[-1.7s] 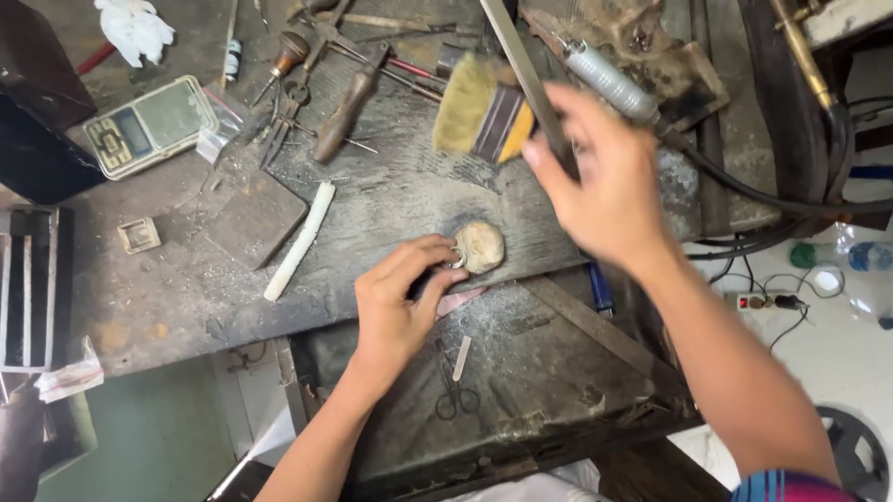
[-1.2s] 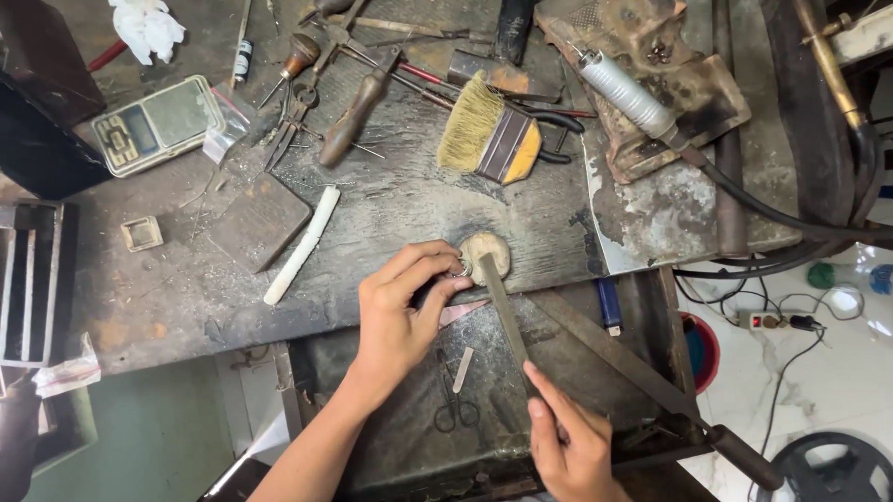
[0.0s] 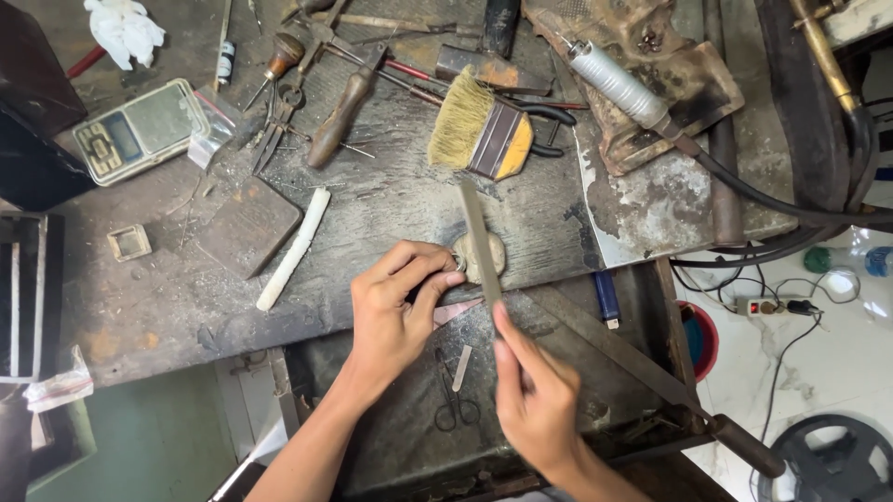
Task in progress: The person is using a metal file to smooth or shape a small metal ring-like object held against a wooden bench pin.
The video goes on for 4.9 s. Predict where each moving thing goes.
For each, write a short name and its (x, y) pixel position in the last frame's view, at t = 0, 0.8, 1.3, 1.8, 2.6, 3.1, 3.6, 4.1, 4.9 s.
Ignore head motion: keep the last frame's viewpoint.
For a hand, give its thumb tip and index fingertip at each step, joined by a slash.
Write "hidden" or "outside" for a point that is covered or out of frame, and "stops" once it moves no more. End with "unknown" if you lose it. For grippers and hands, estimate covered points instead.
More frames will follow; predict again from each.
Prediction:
flat metal file: (486, 265) (490, 302) (458, 209) (480, 288) (461, 224) (493, 332) (478, 251) (459, 212) (468, 253)
right hand: (496, 348)/(498, 312) (500, 376)/(501, 344) (475, 287)/(466, 255) (484, 355)/(489, 325) (473, 306)/(477, 274) (503, 396)/(505, 368) (492, 336)/(495, 303) (475, 292)/(467, 262) (478, 328)/(483, 295)

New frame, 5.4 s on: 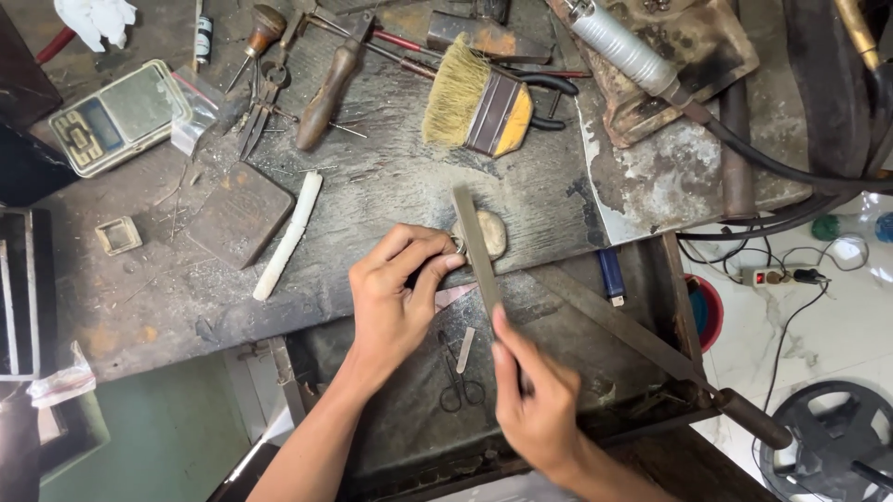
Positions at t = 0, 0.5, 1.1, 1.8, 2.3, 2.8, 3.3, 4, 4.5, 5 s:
flat metal file: (484, 271) (472, 252) (486, 268) (454, 199) (497, 313) (538, 290) (547, 296) (490, 317) (454, 196) (507, 308)
right hand: (497, 350)/(500, 315) (487, 327)/(486, 296) (499, 346)/(504, 315) (473, 284)/(470, 251) (512, 380)/(510, 352) (537, 373)/(556, 331) (551, 382)/(563, 340) (506, 390)/(499, 357) (477, 289)/(473, 246) (526, 389)/(524, 352)

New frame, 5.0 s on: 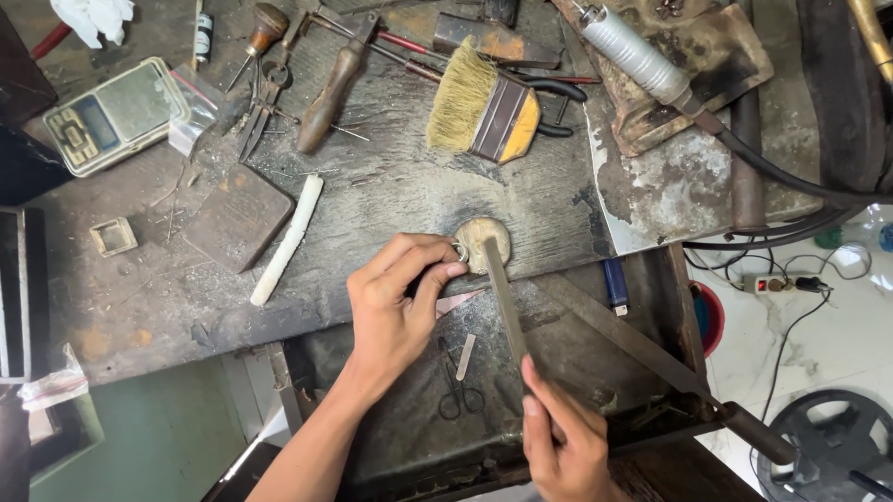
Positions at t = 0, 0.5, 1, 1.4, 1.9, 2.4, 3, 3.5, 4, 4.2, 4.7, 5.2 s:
flat metal file: (511, 319) (457, 210) (503, 321) (469, 241) (496, 308) (478, 265) (456, 212) (502, 315) (502, 319) stops
right hand: (529, 402)/(527, 365) (480, 298)/(478, 254) (514, 398)/(516, 364) (483, 328)/(486, 288) (505, 383)/(509, 347) (496, 343)/(492, 306) (486, 295)/(467, 262) (516, 382)/(517, 349) (516, 385)/(518, 352) (517, 385)/(519, 352) (522, 386)/(524, 357) (521, 388)/(523, 358)

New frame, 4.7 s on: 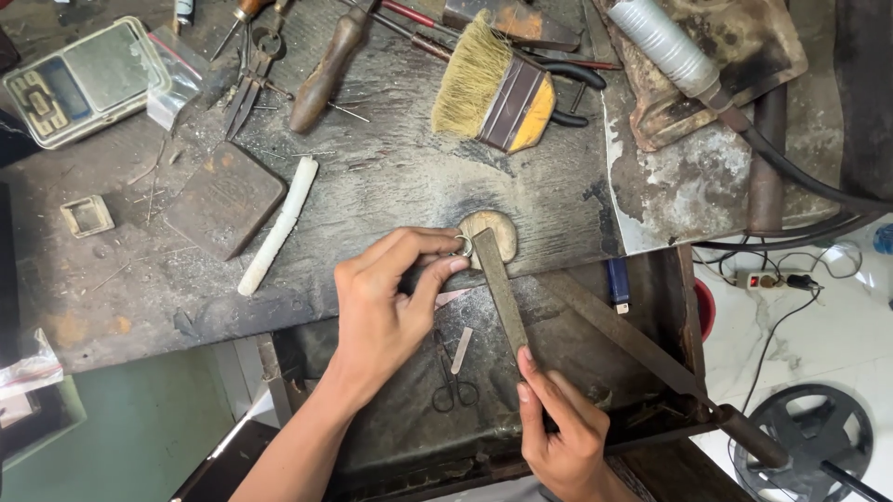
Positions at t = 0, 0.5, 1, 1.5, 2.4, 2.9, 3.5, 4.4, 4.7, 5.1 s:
flat metal file: (509, 317) (508, 318) (505, 322) (498, 302) (480, 223) (494, 294) (467, 209) (499, 300) (488, 268) (466, 208)
right hand: (523, 384)/(527, 355) (522, 387)/(526, 357) (516, 392)/(521, 360) (510, 374)/(511, 341) (498, 318)/(498, 282) (508, 364)/(506, 331) (491, 301)/(484, 267) (513, 367)/(512, 338) (504, 343)/(504, 310) (490, 295)/(484, 263)

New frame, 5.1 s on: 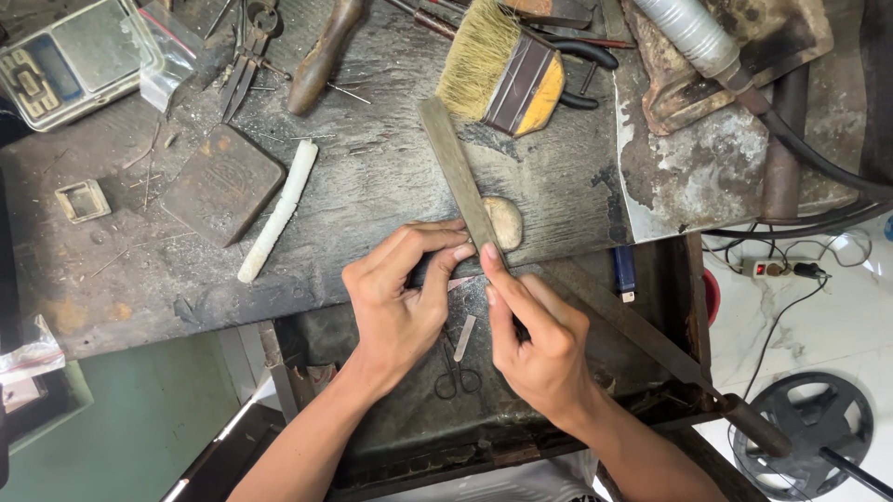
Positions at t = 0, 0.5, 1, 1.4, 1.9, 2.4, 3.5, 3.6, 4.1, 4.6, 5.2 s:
flat metal file: (467, 194) (503, 290) (496, 271) (473, 208) (496, 272) (500, 280) (509, 309) (509, 307) (483, 242) (455, 175) (507, 306)
right hand: (492, 284)/(486, 251) (514, 363)/(519, 332) (510, 341)/(509, 311) (496, 296)/(493, 264) (508, 349)/(513, 320) (513, 348)/(512, 318) (519, 372)/(523, 344) (517, 369)/(519, 344) (506, 323)/(502, 291) (485, 272)/(478, 236) (516, 372)/(518, 346)

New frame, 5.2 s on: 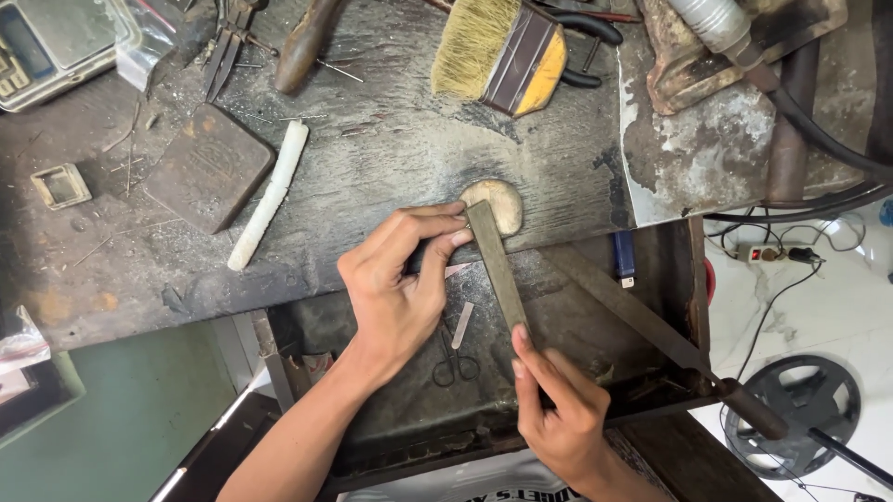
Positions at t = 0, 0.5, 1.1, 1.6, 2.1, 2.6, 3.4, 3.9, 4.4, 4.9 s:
flat metal file: (508, 293) (481, 216) (507, 245) (496, 274) (472, 183) (529, 283) (500, 287) (469, 172) (513, 286) (484, 231)
right hand: (517, 359)/(519, 333) (498, 300)/(499, 270) (519, 329)/(524, 299) (506, 348)/(507, 316) (493, 286)/(493, 246) (530, 370)/(545, 331) (512, 360)/(515, 327) (490, 274)/(488, 229) (531, 367)/(534, 330) (502, 315)/(504, 275)

